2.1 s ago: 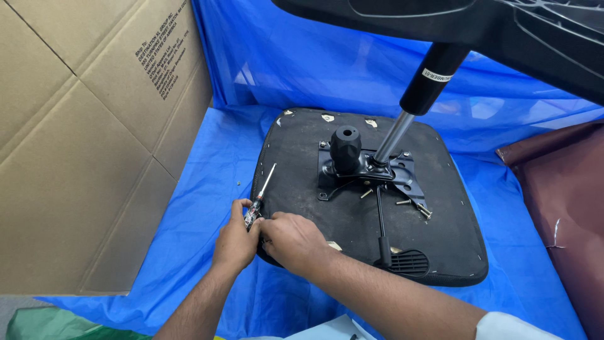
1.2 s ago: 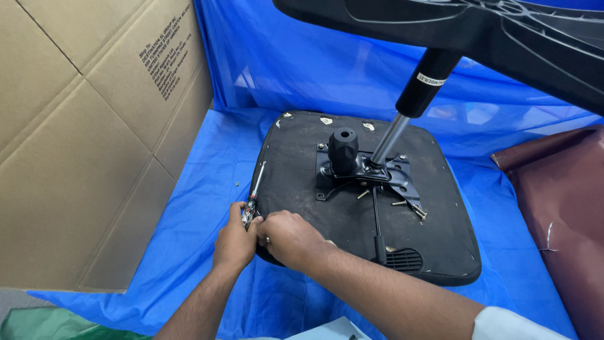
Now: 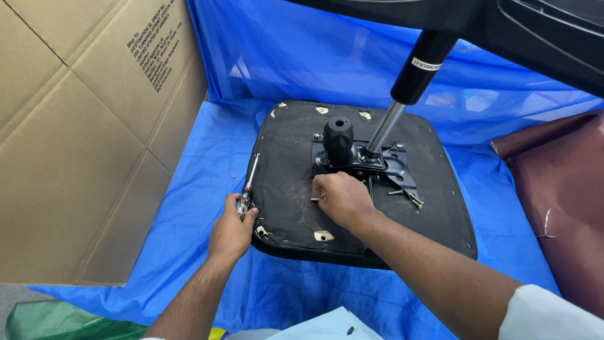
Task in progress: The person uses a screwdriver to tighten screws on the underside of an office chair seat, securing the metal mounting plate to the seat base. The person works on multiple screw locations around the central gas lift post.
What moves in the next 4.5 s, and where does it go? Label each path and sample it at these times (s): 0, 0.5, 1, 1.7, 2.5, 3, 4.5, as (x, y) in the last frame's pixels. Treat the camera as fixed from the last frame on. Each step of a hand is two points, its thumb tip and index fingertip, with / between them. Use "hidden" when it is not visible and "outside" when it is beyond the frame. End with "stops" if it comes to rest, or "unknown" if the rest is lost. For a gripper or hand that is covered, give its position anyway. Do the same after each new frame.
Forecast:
screwdriver with black and red handle: (247, 189) (249, 188) (248, 189) (333, 180) (441, 127) (431, 122) (424, 114)
left hand: (255, 209)/(239, 197) (257, 209)/(240, 197) (255, 209)/(239, 197) (329, 189)/(321, 177) (314, 204)/(295, 175) (313, 210)/(298, 181) (311, 207)/(298, 179)
right hand: (324, 200)/(319, 196) (399, 185)/(394, 177) (389, 245)/(398, 230) (369, 188)/(375, 140) (433, 126)/(438, 123) (429, 117)/(441, 111) (433, 103)/(436, 88)

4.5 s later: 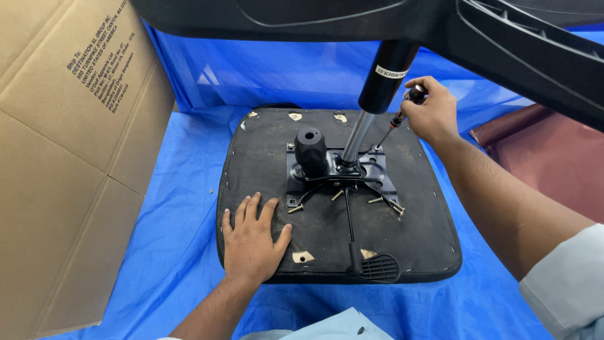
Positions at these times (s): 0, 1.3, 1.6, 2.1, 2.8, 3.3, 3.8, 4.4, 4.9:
right hand: (407, 105)/(409, 89) (404, 102)/(406, 93) (393, 105)/(402, 94) (393, 99)/(403, 98) (401, 101)/(407, 87) (398, 107)/(407, 88) (401, 103)/(401, 94) (400, 103)/(395, 95) (389, 104)/(401, 98)

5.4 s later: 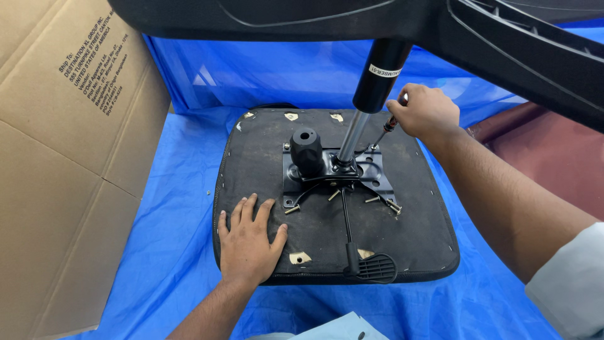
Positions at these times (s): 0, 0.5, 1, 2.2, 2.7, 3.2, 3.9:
screwdriver with black and red handle: (392, 122) (394, 122) (394, 126) (390, 129) (402, 121) (407, 114) (398, 114)
right hand: (390, 106)/(403, 105) (392, 106)/(405, 108) (396, 128)/(396, 117) (391, 127)/(394, 117) (404, 113)/(408, 98) (409, 94)/(414, 92) (398, 97)/(402, 94)

